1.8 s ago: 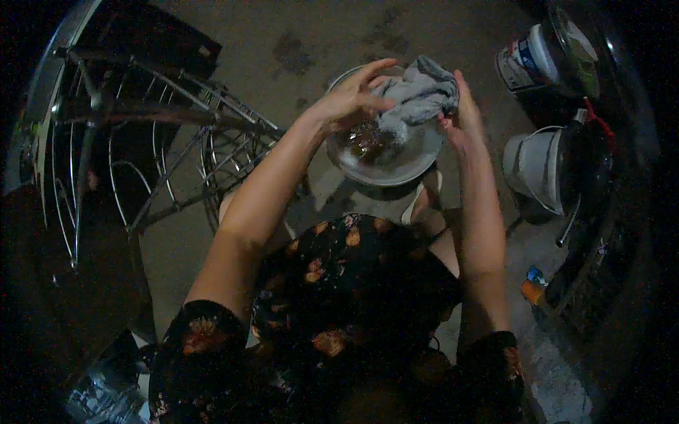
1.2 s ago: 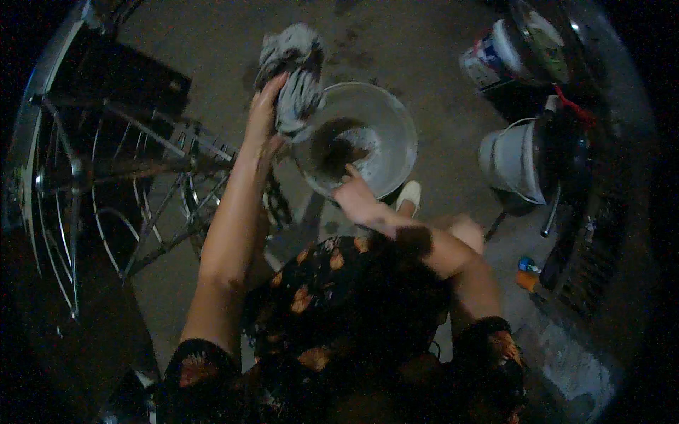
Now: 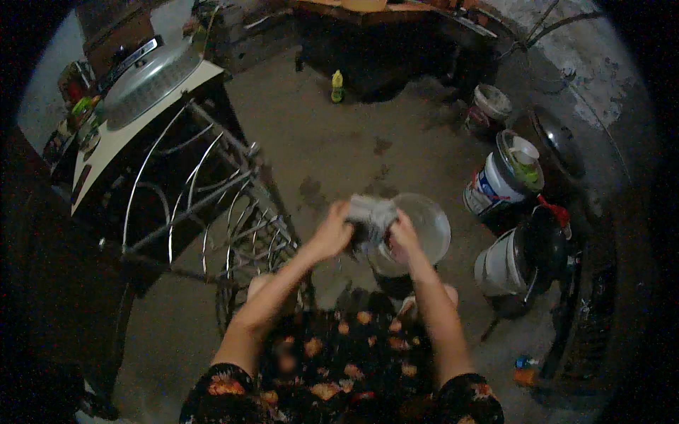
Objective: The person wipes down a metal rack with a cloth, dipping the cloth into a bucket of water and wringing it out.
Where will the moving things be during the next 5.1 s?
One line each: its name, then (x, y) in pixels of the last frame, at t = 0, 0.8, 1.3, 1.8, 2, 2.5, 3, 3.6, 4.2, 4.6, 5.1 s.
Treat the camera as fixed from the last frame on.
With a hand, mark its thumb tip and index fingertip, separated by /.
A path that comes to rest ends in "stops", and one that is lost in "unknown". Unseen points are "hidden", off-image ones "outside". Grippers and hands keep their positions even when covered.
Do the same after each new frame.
grey cloth with blue patches: (370, 220) (255, 220) (295, 265) (277, 283) (259, 260) (276, 260) (231, 282) (235, 277) (254, 280) (258, 250) (280, 288)
left hand: (349, 226)/(350, 203) (226, 157)/(243, 136) (217, 199)/(237, 212) (257, 244)/(251, 224) (254, 289)/(254, 284) (222, 249)/(239, 251) (172, 279)/(182, 281) (173, 261)/(179, 262) (200, 287)/(190, 276) (187, 242)/(169, 234) (273, 287)/(254, 274)
right hand: (387, 222)/(383, 208) (304, 235)/(300, 196) (295, 285)/(280, 271) (281, 243)/(264, 245) (259, 249)/(248, 253) (289, 216)/(266, 229) (286, 217)/(279, 234) (286, 242)/(285, 236) (308, 235)/(311, 231) (287, 214)/(272, 213) (282, 265)/(259, 259)

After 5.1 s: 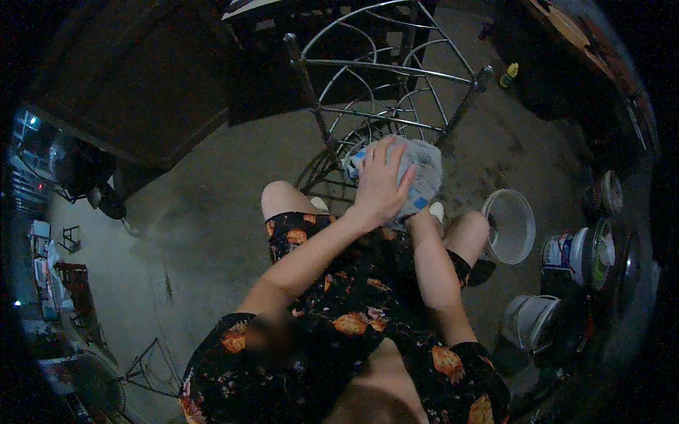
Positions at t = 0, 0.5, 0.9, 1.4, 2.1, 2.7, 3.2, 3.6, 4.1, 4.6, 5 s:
grey cloth with blue patches: (408, 175) (395, 159) (357, 88) (331, 76) (325, 70) (331, 70) (335, 71) (315, 63) (324, 64) (334, 71) (319, 66)
chrome corner rack: (380, 95) (380, 95) (391, 92) (399, 95) (387, 91) (389, 94) (386, 91) (384, 92) (383, 93) (384, 93) (378, 92)
left hand: (412, 167)/(400, 149) (318, 113)/(321, 113) (314, 88)/(328, 90) (329, 102)/(329, 95) (318, 112)/(322, 99) (318, 103)/(331, 98) (318, 109)/(329, 102) (315, 105)/(325, 98) (313, 106)/(325, 103) (314, 110)/(325, 104) (310, 107)/(321, 102)
right hand: (421, 161)/(405, 143) (405, 135)/(385, 129) (351, 98)/(355, 81) (327, 76)/(328, 57) (320, 54)/(321, 41) (329, 55)/(328, 43) (334, 52)/(331, 44) (310, 46)/(308, 37) (319, 45)/(318, 38) (335, 63)/(333, 54) (314, 49)/(314, 43)

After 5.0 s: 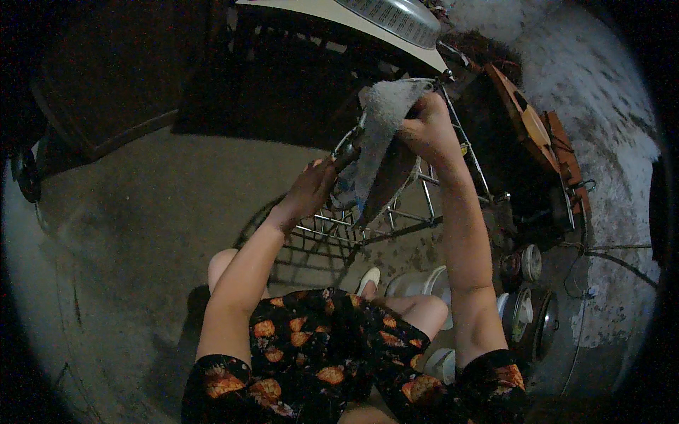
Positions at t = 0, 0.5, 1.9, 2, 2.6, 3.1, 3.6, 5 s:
grey cloth with blue patches: (382, 138) (388, 143) (317, 198) (317, 156) (322, 163) (313, 182) (312, 180) (319, 212)
chrome corner rack: (400, 175) (401, 177) (396, 181) (396, 181) (391, 178) (389, 179) (382, 177) (390, 182)
left hand: (333, 169)/(337, 162) (332, 168)/(337, 162) (304, 192)/(298, 169) (326, 168)/(300, 141) (331, 174)/(325, 157) (314, 183)/(313, 165) (294, 174)/(301, 168) (334, 226)/(329, 205)
right hand: (389, 117)/(388, 109) (393, 125)/(391, 114) (356, 231)/(359, 225) (376, 205)/(382, 196) (366, 200)/(370, 192) (366, 198)/(369, 191) (366, 211)/(370, 187) (439, 232)/(447, 232)

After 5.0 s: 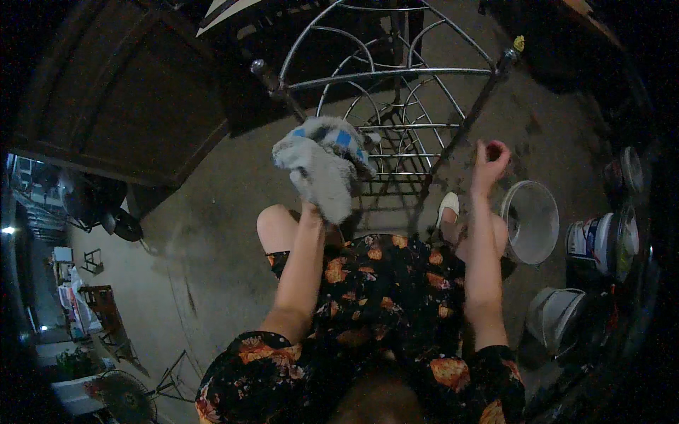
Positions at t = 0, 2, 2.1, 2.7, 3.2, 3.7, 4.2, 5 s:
grey cloth with blue patches: (321, 161) (387, 61) (384, 59) (360, 99) (389, 107) (351, 83) (351, 73) (391, 95)
chrome corner rack: (387, 104) (381, 90) (380, 91) (370, 87) (373, 92) stops
left hand: (339, 169)/(333, 151) (413, 82)/(409, 80) (410, 79)/(406, 77) (350, 115)/(359, 101) (392, 125)/(404, 104) (339, 66)/(341, 73) (352, 87)/(348, 87) (430, 106)/(429, 107)
right hand: (482, 143)/(493, 140) (432, 130)/(443, 107) (432, 131)/(442, 108) (428, 119)/(436, 108) (431, 122)/(439, 109) (436, 125)/(441, 112) (435, 124)/(441, 111) (437, 117)/(448, 102)

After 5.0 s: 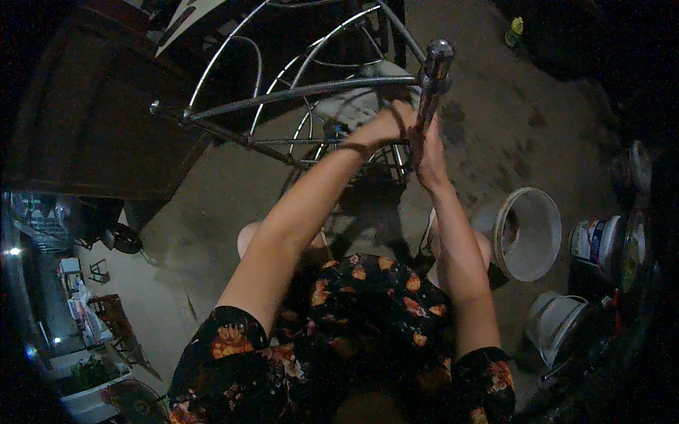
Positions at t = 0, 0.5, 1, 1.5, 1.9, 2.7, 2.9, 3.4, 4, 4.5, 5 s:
grey cloth with blue patches: (366, 99) (377, 110) (312, 120) (265, 171) (214, 193) (173, 241) (381, 136) (515, 161) (228, 63) outside outside
chrome corner rack: (334, 106) (340, 102) (323, 109) (323, 109) (323, 109) (323, 109) (323, 109) (323, 109) (315, 97) stops
left hand: (413, 109)/(412, 109) (351, 87)/(374, 84) (255, 130)/(284, 101) (216, 187)/(239, 153) (228, 244)/(222, 209) (254, 341)/(226, 294) (339, 286)/(383, 243) (155, 121)/(151, 126) (206, 97)/(205, 96) (212, 97)/(213, 101) (218, 89)/(213, 97)
right hand: (418, 126)/(434, 105) (421, 131)/(424, 99) (482, 124)/(460, 125) (381, 170)/(359, 168) (378, 201)/(359, 189) (360, 180)/(327, 173) (383, 216)/(373, 194) (451, 155)/(439, 130) (238, 82)/(235, 73) outside outside

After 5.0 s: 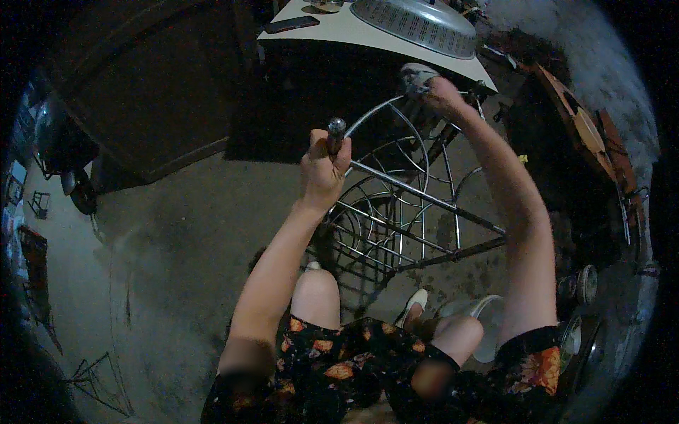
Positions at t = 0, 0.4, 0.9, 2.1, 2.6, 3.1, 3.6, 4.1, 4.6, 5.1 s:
grey cloth with blue patches: (418, 79) (325, 106) (327, 106) (347, 126) (358, 234) (431, 111) (388, 138) (363, 173) (349, 180) (421, 134)
chrome corner rack: (403, 191) (403, 183) (401, 194) (403, 205) (409, 194) (405, 194) (411, 194) (409, 195) (400, 197) (406, 196)
left hand: (347, 144)/(333, 146) (347, 145)/(329, 129) (342, 165)/(330, 148) (314, 135)/(318, 133) (333, 144)/(336, 130) (329, 152)/(330, 138) (337, 137)/(331, 133) (332, 135)/(329, 125) (317, 136)/(317, 127) (319, 137)/(321, 129)
right hand: (420, 95)/(423, 91) (336, 107)/(322, 105) (353, 112)/(340, 113) (346, 148)/(343, 129) (389, 210)/(374, 205) (463, 123)/(446, 100) (421, 134)/(403, 116) (389, 158)/(379, 153) (372, 176)/(361, 173) (458, 145)/(446, 128)

